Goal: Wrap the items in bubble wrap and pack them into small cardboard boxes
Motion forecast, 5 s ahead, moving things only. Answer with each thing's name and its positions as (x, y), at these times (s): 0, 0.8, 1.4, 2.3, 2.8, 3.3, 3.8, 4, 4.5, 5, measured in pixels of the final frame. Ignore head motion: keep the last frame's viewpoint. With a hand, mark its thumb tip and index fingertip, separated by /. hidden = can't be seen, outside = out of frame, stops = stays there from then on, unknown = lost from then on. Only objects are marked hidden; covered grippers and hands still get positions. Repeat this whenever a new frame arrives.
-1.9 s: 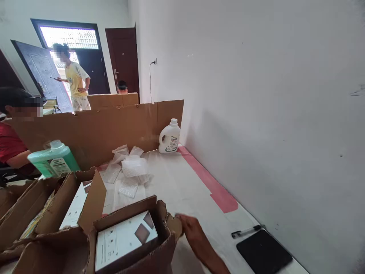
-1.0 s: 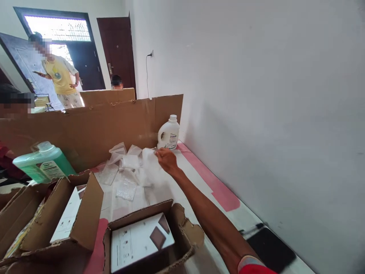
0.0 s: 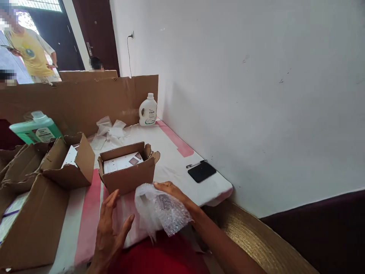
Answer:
large bubble wrap sheet: (161, 210) (146, 201) (133, 217) (140, 205) (134, 205) (135, 210) (134, 222) (132, 225) (129, 215) (127, 217)
left hand: (129, 212)/(117, 191) (132, 196)/(129, 190) (117, 210)/(103, 218) (118, 200)/(119, 190) (108, 211)/(103, 197) (114, 217)/(102, 201) (76, 263)/(97, 236) (77, 259)/(93, 237) (86, 245)/(84, 243) (88, 248)/(86, 249)
right hand: (152, 183)/(156, 196) (144, 173)/(150, 186) (155, 201)/(155, 204) (155, 177)/(155, 180) (99, 223)/(106, 195) (156, 195)/(159, 177) (179, 217)/(165, 206) (176, 218)/(166, 207) (171, 204)/(171, 209) (170, 199)/(173, 207)

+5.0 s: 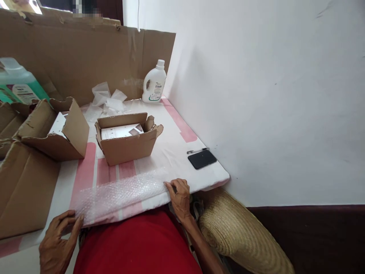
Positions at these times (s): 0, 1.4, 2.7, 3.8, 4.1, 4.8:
large bubble wrap sheet: (121, 197) (125, 189) (147, 174) (152, 176) (153, 176) (156, 176)
right hand: (167, 182)/(169, 189) (155, 200)/(159, 178) (140, 199)/(138, 197) (160, 189)/(160, 197) (160, 190)/(160, 196) (162, 196)/(160, 187)

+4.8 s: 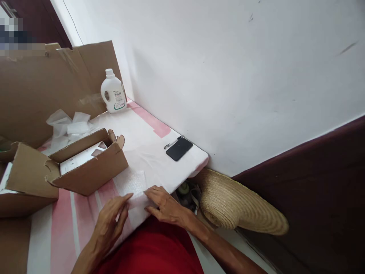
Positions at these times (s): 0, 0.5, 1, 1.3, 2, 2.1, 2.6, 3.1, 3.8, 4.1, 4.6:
small cardboard box with torn flap, holding a white carton: (88, 163) (88, 163) (88, 163) (88, 163) (88, 163) (88, 163) (88, 163) (88, 163) (89, 163) (80, 164) (97, 144)
large bubble wrap sheet: (134, 190) (142, 189) (141, 195) (141, 193) (134, 202) (130, 197) (87, 148) (91, 158) (94, 157) (85, 154) (101, 133)
left hand: (127, 206)/(132, 195) (136, 186)/(138, 174) (144, 198)/(141, 180) (145, 199)/(140, 180) (129, 215)/(136, 204) (118, 210)/(129, 199) (67, 162)/(81, 151) (84, 164)/(88, 156) (60, 194)/(56, 187) (69, 195)/(63, 191) (89, 165)/(78, 160)
right hand: (147, 207)/(142, 199) (150, 195)/(148, 188) (136, 201)/(139, 177) (137, 194)/(138, 178) (140, 202)/(146, 195) (133, 198)/(139, 194) (91, 147)/(96, 143) (99, 158)/(95, 151) (118, 152)/(118, 152) (109, 163)/(110, 152) (122, 150)/(122, 137)

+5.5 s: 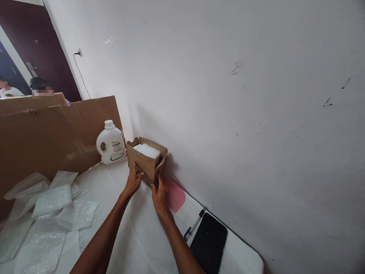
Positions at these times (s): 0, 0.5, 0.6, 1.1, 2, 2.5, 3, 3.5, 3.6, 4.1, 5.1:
small bubble wrap sheet: (78, 215) (78, 215) (78, 215) (78, 225) (89, 221) outside hidden hidden hidden outside hidden
left hand: (143, 171)/(137, 162) (140, 190)/(132, 179) (132, 211)/(127, 198) outside unknown
right hand: (154, 184)/(159, 171) (151, 194)/(157, 182) (145, 200)/(150, 188) (76, 236)/(71, 236) (105, 199)/(110, 195) unknown

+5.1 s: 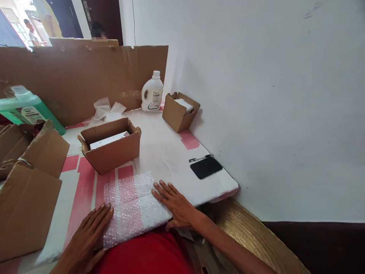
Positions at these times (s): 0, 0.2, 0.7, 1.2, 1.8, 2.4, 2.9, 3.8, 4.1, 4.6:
small bubble wrap sheet: (134, 208) (134, 210) (132, 209) (129, 206) (129, 198) (131, 196) (132, 194) (142, 187) stops
left hand: (102, 241)/(113, 214) (95, 235)/(111, 216) (98, 227)/(109, 216) (100, 223)/(105, 216) (108, 212)/(103, 218) (119, 218)/(120, 208) (106, 219)/(120, 208) (139, 216)/(144, 207) (137, 214)/(145, 204) (135, 209)/(144, 207)
right hand: (164, 228)/(153, 192) (163, 221)/(153, 195) (161, 203)/(154, 198) (159, 201)/(155, 200) (156, 197)/(156, 202) (158, 195)/(156, 197) (142, 209)/(140, 207) (138, 198)/(137, 182) (148, 194)/(151, 172) (147, 191)/(148, 170)

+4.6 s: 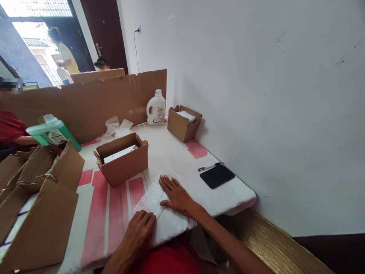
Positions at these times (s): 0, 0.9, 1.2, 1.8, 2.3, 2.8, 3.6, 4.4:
small bubble wrap sheet: (152, 199) (158, 198) (156, 195) (157, 193) (159, 192) (161, 199) (139, 150) (120, 151)
left hand: (147, 222)/(156, 221) (148, 219)/(153, 213) (151, 204)/(150, 203) (147, 207)/(156, 201) (151, 187)/(151, 180) (162, 205)/(161, 187) (128, 155)/(136, 153) (120, 152)/(121, 162)
right hand: (158, 204)/(157, 182) (169, 215)/(165, 216) (169, 204)/(167, 206) (163, 210)/(165, 196) (166, 193)/(167, 196) (162, 200)/(159, 183) (145, 152)/(147, 157) (119, 153)/(127, 157)

